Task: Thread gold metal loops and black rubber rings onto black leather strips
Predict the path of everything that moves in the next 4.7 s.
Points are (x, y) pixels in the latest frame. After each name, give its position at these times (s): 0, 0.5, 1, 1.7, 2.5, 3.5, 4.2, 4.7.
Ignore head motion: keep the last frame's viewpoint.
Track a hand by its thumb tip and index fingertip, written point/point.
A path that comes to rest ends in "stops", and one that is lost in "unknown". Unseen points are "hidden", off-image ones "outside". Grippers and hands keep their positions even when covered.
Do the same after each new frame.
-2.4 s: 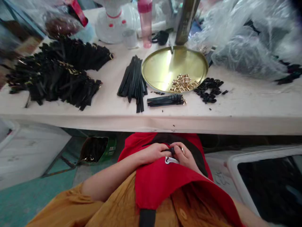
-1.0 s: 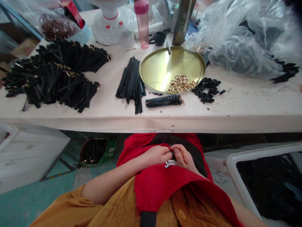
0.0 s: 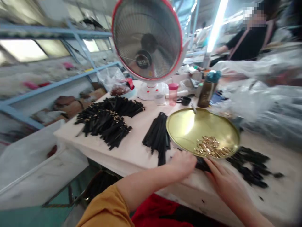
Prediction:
bundle of black straps with gold buckles: (200, 164) (144, 131) (128, 131) hidden hidden hidden hidden hidden
black leather strip: hidden hidden hidden (164, 123) (202, 212) (202, 198) (209, 192) (208, 191)
black rubber ring: hidden hidden hidden hidden hidden (279, 178) (232, 186) (219, 190)
left hand: (193, 163)/(192, 161) (139, 136)/(139, 132) (126, 133)/(129, 126) (158, 133)/(158, 133) (219, 202)/(227, 203) (216, 192)/(218, 197) (212, 199)/(218, 205) (213, 196)/(211, 201)

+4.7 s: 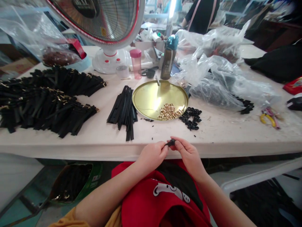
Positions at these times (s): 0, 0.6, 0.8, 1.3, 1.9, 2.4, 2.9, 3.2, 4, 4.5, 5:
black leather strip: (166, 146) (167, 147) (169, 149) (169, 148) (157, 131) (155, 125) (160, 139) (157, 140) (155, 153) (156, 142) (159, 143)
black rubber ring: (173, 142) (171, 144) (172, 148) (171, 146) hidden hidden hidden hidden hidden hidden hidden
gold metal loop: hidden hidden hidden hidden (173, 114) (162, 127) (164, 143) (167, 146) (166, 143) (164, 144) (165, 148)
left hand: (169, 147)/(168, 152) (169, 149)/(171, 157) (170, 151)/(171, 159) (170, 151)/(171, 155) (155, 133)/(158, 135) (158, 129)/(158, 127) (163, 144)/(161, 147) (164, 143)/(161, 147) (164, 142)/(161, 148) (163, 144)/(160, 148) (162, 146)/(161, 151)
right hand: (175, 143)/(170, 138) (174, 146)/(172, 146) (176, 149)/(173, 147) (174, 147)/(170, 147) (171, 119)/(172, 120) (164, 127)/(165, 128) (166, 146)/(165, 139) (164, 154)/(160, 137) (165, 147)/(165, 150) (166, 152)/(167, 151) (169, 146)/(169, 144)

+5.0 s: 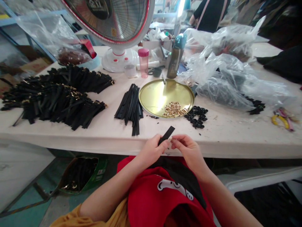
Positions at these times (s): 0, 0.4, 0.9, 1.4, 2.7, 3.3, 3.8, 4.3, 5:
black leather strip: (164, 138) (168, 140) (166, 139) (168, 143) (169, 145) (169, 141) (166, 138) (176, 133) (173, 145)
black rubber ring: hidden hidden hidden hidden hidden hidden (204, 116) (186, 128) (177, 143)
left hand: (167, 141)/(165, 145) (167, 143)/(167, 147) (167, 143)/(166, 149) (166, 147)/(165, 151) (169, 149)/(165, 152) (168, 143)/(169, 144) (169, 138)/(168, 143) (178, 134)/(177, 138) (174, 147)/(175, 152)
right hand: (173, 141)/(173, 139) (171, 139)/(172, 137) (170, 139)/(170, 140) (172, 140)/(169, 142) (170, 146)/(170, 147) (179, 139)/(175, 139) (203, 116)/(203, 117) (189, 129)/(186, 131) (179, 143)/(177, 142)

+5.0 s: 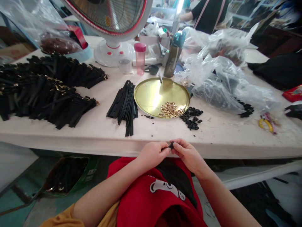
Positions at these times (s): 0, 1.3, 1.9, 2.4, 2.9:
black leather strip: (168, 147) (165, 156) (161, 169) (157, 168) (157, 168)
gold metal loop: hidden (165, 152) (170, 161) (169, 165) (170, 168)
black rubber ring: (172, 145) (168, 156) (162, 166) (160, 168) (158, 168)
left hand: (169, 150)/(169, 154) (165, 155)/(161, 157) (159, 173)/(161, 168) (157, 173)/(158, 167) (158, 173)/(158, 166)
right hand: (174, 145)/(172, 144) (169, 155)/(165, 156) (165, 161)/(169, 161) (162, 165)/(163, 167) (160, 166)/(162, 167)

